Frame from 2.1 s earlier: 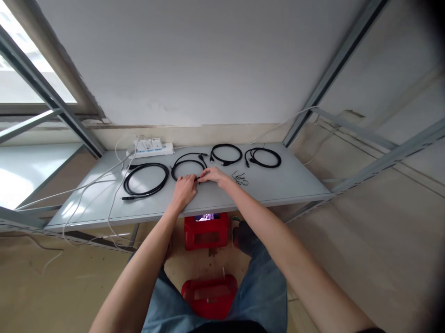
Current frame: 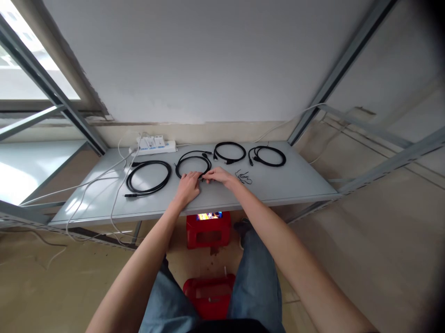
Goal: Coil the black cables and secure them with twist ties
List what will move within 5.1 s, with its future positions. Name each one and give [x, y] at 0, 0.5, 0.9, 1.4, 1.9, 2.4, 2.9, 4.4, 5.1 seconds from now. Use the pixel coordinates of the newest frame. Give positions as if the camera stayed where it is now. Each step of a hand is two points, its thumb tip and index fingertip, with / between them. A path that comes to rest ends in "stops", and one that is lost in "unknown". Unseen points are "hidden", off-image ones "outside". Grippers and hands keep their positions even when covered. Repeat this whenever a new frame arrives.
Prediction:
right hand: [199, 177]/[204, 180] [203, 180]/[206, 182] [201, 178]/[205, 183] [204, 181]/[207, 184] [208, 178]/[205, 179] [206, 181]/[205, 184] [207, 181]/[206, 184] [208, 181]/[203, 181] [202, 178]/[204, 181]

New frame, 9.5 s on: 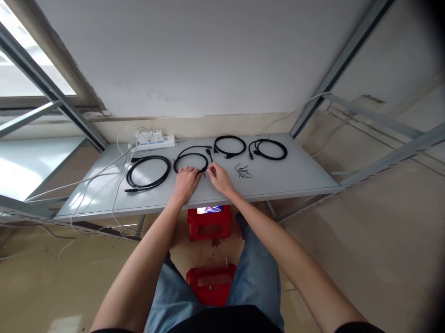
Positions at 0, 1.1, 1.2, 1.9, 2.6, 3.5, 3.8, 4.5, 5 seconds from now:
coiled black cable: [192, 161] [191, 161] [191, 161] [185, 158] [187, 172] [187, 168] [189, 166] stops
black twist tie: [207, 170] [255, 169] [255, 168] [251, 168] [251, 168] [251, 168] [251, 168] hidden hidden
left hand: [202, 174]/[199, 175] [197, 174]/[196, 174] [197, 174]/[196, 175] [183, 162]/[181, 172] [167, 170]/[165, 187] [178, 161]/[172, 148] [182, 162]/[182, 151] [195, 179]/[198, 175] [194, 175]/[195, 175]
right hand: [208, 170]/[209, 172] [256, 164]/[254, 168] [257, 165]/[254, 168] [269, 164]/[263, 160] [198, 174]/[196, 177] [204, 169]/[205, 162] [201, 169]/[201, 165] [202, 172]/[199, 173] [202, 170]/[201, 171]

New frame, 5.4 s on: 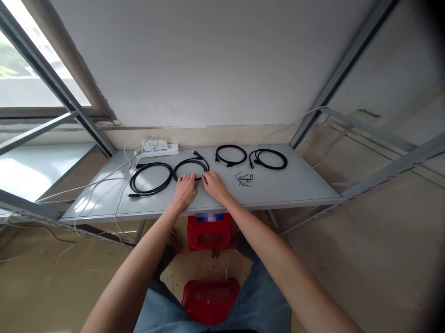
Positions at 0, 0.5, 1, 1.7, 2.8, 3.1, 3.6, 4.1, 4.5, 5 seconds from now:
right hand: [203, 177]/[203, 180] [204, 178]/[202, 181] [205, 180]/[203, 180] [204, 176]/[204, 181] [205, 174]/[208, 179] [205, 174]/[208, 179] [202, 175]/[209, 178] [210, 182]/[214, 188] [203, 193]/[206, 201] [194, 208]/[196, 211]

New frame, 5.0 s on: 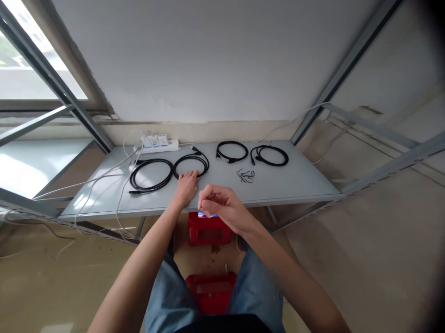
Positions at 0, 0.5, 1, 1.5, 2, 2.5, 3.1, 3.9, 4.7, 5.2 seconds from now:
right hand: [200, 204]/[201, 208] [201, 202]/[203, 207] [204, 190]/[205, 197] [208, 171]/[210, 168] [204, 171]/[207, 178] [202, 172]/[206, 179] [202, 171]/[205, 177] [204, 173]/[204, 177] [209, 169]/[208, 176] [201, 175]/[205, 181]

